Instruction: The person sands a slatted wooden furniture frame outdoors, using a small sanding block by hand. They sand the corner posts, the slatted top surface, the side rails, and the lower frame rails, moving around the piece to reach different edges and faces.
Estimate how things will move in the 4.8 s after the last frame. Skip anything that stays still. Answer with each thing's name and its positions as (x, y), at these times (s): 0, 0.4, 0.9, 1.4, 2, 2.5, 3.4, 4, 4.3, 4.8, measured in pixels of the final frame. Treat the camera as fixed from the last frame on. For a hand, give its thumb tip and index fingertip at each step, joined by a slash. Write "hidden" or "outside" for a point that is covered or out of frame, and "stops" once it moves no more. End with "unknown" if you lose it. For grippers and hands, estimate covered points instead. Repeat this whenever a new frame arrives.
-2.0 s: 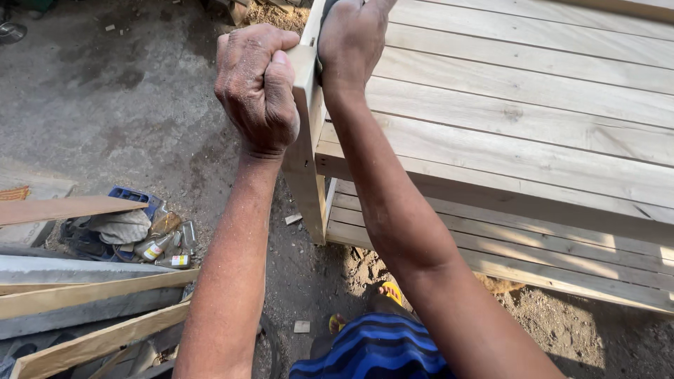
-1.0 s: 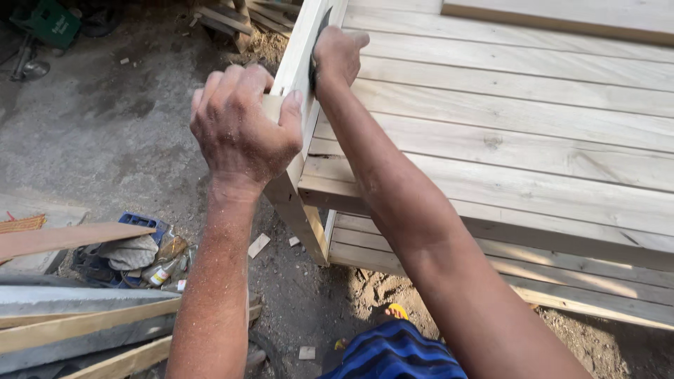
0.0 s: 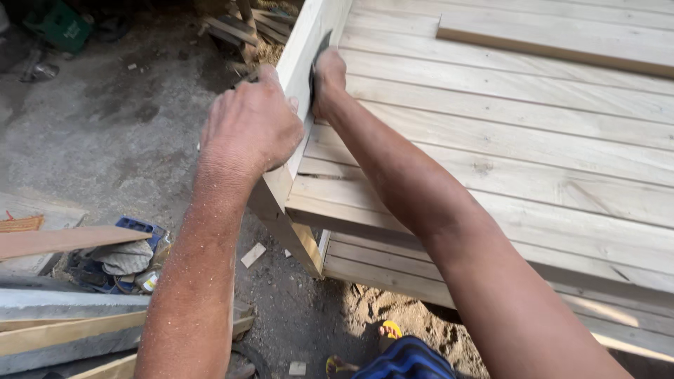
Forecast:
dark sandpaper pad: (317, 61) (322, 45) (330, 42) (341, 32) (309, 133) (301, 148) (330, 50) (326, 57) (335, 22) (334, 18)
left hand: (289, 107)/(262, 87) (292, 108)/(265, 94) (298, 119)/(264, 85) (327, 42)/(301, 10) (329, 14)/(314, 24) (325, 9)/(316, 20) (324, 7)/(317, 13) (323, 8)/(319, 19) (324, 7)/(319, 12) (324, 5)/(319, 13)
right hand: (325, 45)/(301, 56) (340, 21)/(306, 41) (344, 14)/(311, 36) (354, 24)/(314, 41) (339, 58)/(313, 74) (327, 103)/(302, 122) (345, 19)/(347, 32) (341, 5)/outside outside (331, 6)/outside

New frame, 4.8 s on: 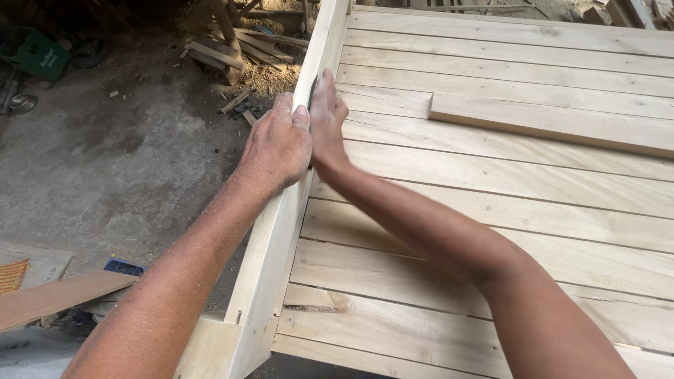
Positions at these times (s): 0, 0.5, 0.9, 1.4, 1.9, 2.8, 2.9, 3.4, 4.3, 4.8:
dark sandpaper pad: (313, 97) (287, 196) (332, 31) (348, 72) (332, 91) (337, 55) (341, 77) (336, 64) (419, 222) (606, 343)
left hand: (299, 107)/(295, 105) (296, 103)/(292, 101) (304, 106)/(294, 101) (319, 105)/(295, 88) (318, 106)/(293, 86) (321, 107)/(295, 69) (321, 104)/(295, 71) (321, 107)/(298, 75) (400, 192)/(418, 177) (573, 282)/(584, 254)
right hand: (308, 91)/(329, 71) (299, 131)/(316, 111) (349, 11)/(354, 35) (361, 25)/(368, 41) (326, 100)/(330, 94) (341, 45)/(343, 28) (338, 43)/(341, 24) (343, 26)/(328, 37) (412, 237)/(402, 199) (588, 354)/(620, 322)

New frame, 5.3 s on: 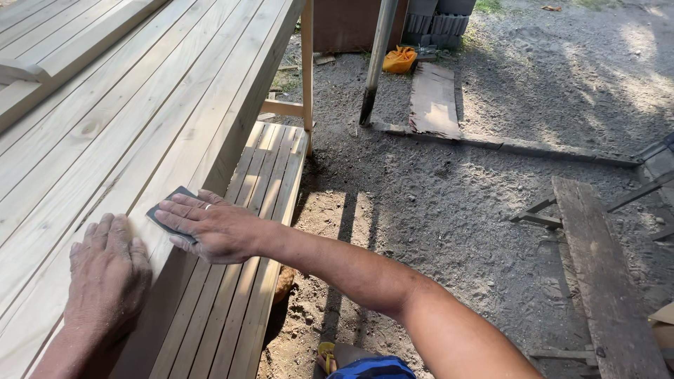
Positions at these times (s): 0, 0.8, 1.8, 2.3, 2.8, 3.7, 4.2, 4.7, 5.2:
dark sandpaper pad: (174, 213) (169, 246) (170, 250) (123, 348) (139, 303) (169, 158) (143, 218) (116, 122) (112, 201)
left hand: (137, 242)/(116, 217) (141, 191)/(146, 177) (138, 193)/(153, 181) (119, 216)/(127, 205) (110, 246)/(120, 230) (114, 234)/(73, 222) (72, 280)/(19, 273) (77, 274)/(24, 269) (38, 285)/outside
right hand: (179, 226)/(164, 201) (177, 262)/(159, 229) (168, 282)/(164, 245) outside/(117, 343) (150, 329)/(136, 286) (151, 180)/(155, 156) (122, 212)/(128, 161) (100, 136)/(97, 122) (137, 199)/(104, 190)

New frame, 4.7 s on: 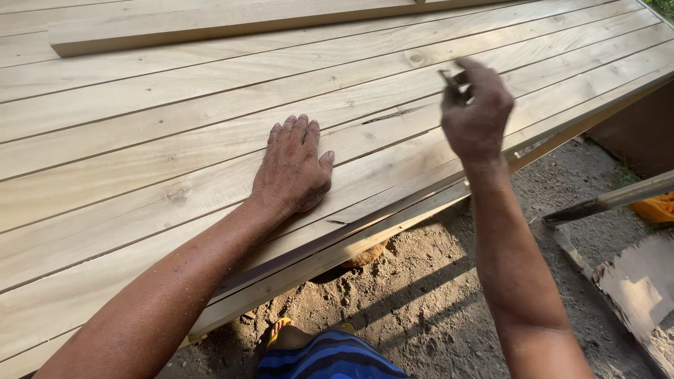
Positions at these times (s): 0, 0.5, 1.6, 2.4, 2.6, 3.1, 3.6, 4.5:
dark sandpaper pad: (455, 84) (377, 125) (371, 100) (392, 84) (446, 58) (449, 64) (474, 132) (487, 164)
left hand: (329, 156)/(309, 123) (309, 141)/(295, 113) (320, 150)/(305, 123) (384, 138)/(359, 100) (390, 143)/(370, 111) (396, 151)/(384, 125) (422, 147)/(407, 113) (428, 147)/(416, 114)
right hand: (434, 85)/(444, 73) (391, 138)/(379, 113) (368, 114)/(361, 93) (395, 85)/(392, 69) (408, 57)/(410, 43) (424, 71)/(425, 54) (462, 140)/(455, 118) (479, 169)/(500, 150)

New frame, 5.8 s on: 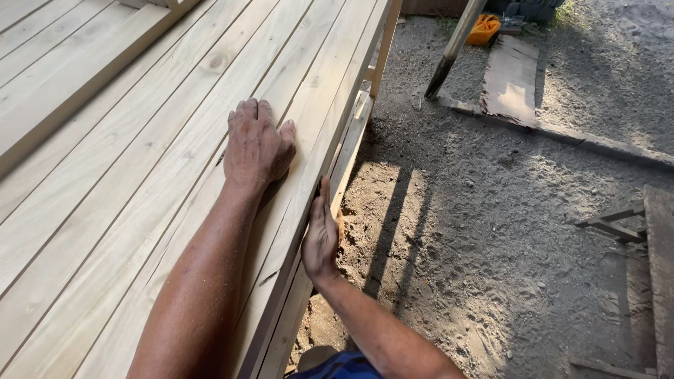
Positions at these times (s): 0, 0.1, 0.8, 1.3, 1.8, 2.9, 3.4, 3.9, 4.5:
dark sandpaper pad: (318, 197) (333, 154) (330, 185) (344, 161) (345, 159) (327, 200) (333, 187) (329, 206) (345, 151)
left hand: (290, 125)/(259, 103) (289, 127)/(259, 104) (302, 127)/(275, 104) (306, 128)/(283, 103) stops
right hand: (329, 190)/(332, 165) (335, 164)/(339, 148) (334, 179)/(321, 176) (339, 174)/(327, 169) (343, 179)/(339, 168) (317, 220)/(307, 204) (327, 206)/(313, 196) (332, 187)/(317, 194) (334, 170)/(324, 171)

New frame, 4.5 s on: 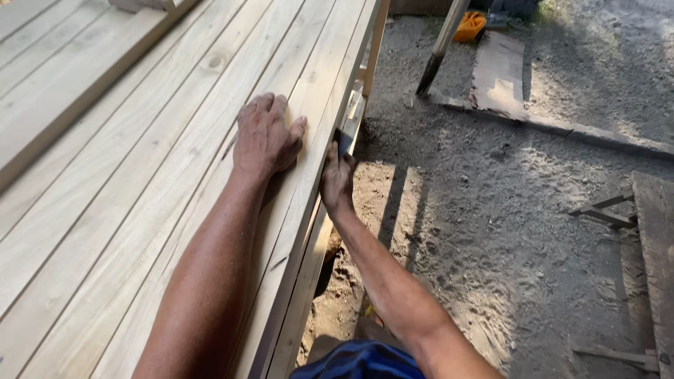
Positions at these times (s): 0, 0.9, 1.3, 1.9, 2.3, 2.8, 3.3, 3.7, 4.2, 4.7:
dark sandpaper pad: (341, 145) (327, 209) (336, 173) (351, 113) (351, 98) (350, 85) (352, 90) (359, 80) (401, 82) (427, 96)
left hand: (303, 119)/(280, 99) (305, 120)/(283, 100) (304, 121)/(280, 98) (302, 122)/(278, 100) (300, 123)/(277, 101) (297, 127)/(273, 104) (329, 104)/(309, 79) (338, 88)/(320, 62) (388, 62)/(362, 34) (408, 122)/(396, 114)
right hand: (332, 163)/(322, 166) (340, 187)/(329, 169) (332, 165)/(329, 151) (343, 127)/(339, 127) (343, 112)/(353, 105) (343, 99)/(331, 109) (347, 89)/(337, 104) (352, 80)/(337, 100) (400, 83)/(385, 94) (437, 97)/(428, 101)

